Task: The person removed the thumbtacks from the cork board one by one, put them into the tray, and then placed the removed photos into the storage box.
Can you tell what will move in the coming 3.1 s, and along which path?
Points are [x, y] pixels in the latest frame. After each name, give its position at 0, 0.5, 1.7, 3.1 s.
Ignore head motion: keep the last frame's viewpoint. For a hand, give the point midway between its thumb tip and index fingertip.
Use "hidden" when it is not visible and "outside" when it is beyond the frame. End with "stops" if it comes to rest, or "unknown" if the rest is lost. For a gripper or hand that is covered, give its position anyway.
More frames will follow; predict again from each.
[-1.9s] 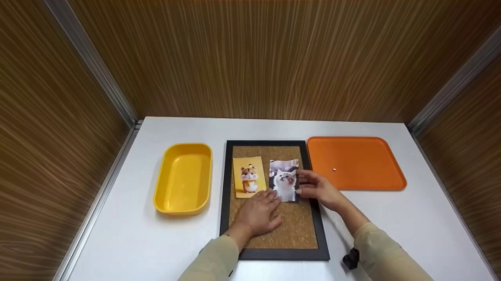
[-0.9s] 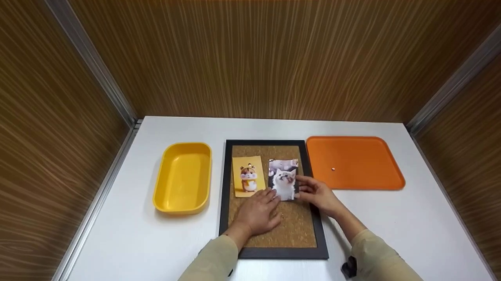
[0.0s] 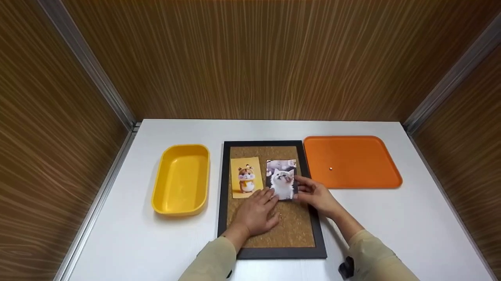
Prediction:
white kitten photo: [281, 180] [282, 178] [289, 170] [268, 162]
left hand: [283, 202] [283, 202] [270, 197] [188, 178]
right hand: [298, 185] [299, 184] [305, 175] [288, 169]

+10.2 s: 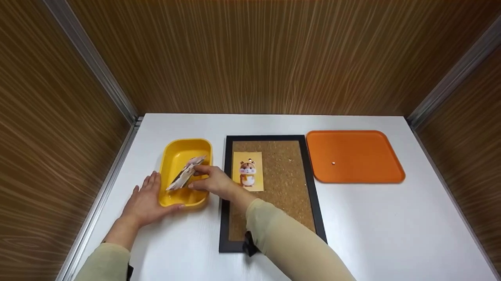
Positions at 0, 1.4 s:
right hand: [194, 175] [213, 158]

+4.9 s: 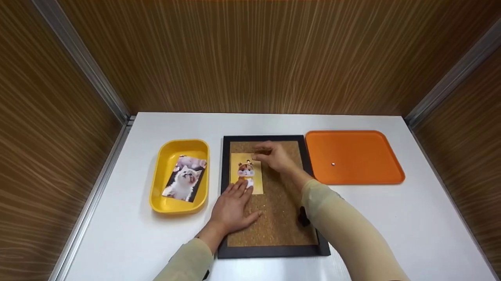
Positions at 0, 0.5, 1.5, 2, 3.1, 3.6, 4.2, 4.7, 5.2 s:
right hand: [258, 150] [253, 154] [252, 158] stops

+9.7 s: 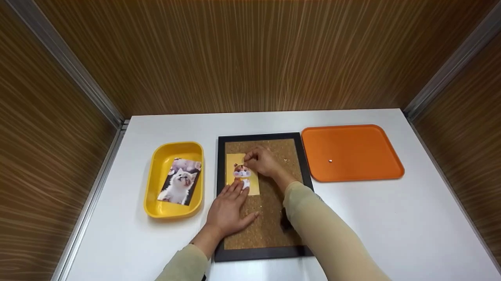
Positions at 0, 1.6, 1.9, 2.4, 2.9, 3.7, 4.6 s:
small metal thumbtack: [244, 162] [246, 159] [247, 159] [247, 159] [248, 159] [255, 153] [282, 143]
right hand: [250, 160] [253, 157] [253, 157] [253, 156] [253, 156] [261, 151] [288, 142]

